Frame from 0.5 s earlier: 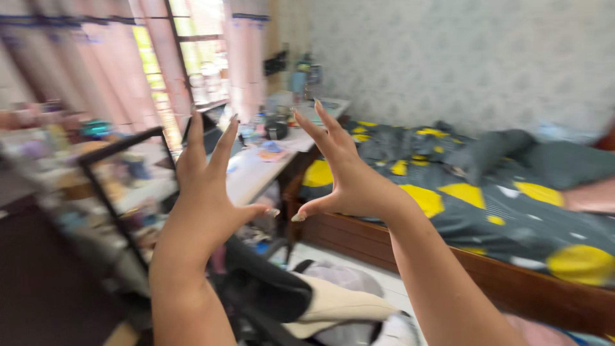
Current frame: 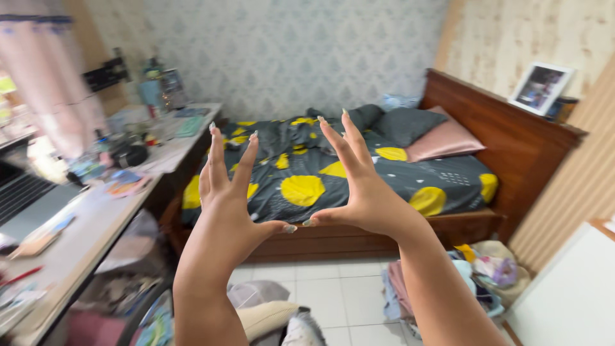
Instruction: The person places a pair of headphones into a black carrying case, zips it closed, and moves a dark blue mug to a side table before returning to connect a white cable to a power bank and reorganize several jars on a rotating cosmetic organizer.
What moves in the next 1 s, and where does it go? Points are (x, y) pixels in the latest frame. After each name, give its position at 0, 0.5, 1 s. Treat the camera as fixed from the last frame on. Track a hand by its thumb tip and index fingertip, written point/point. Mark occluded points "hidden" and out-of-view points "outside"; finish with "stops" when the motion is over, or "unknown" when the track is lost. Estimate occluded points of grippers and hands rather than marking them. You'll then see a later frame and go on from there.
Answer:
left hand: (287, 234)/(257, 131) (359, 156)/(351, 78) (384, 127)/(382, 69)
right hand: (309, 226)/(321, 125) (382, 157)/(401, 82) (407, 125)/(426, 71)

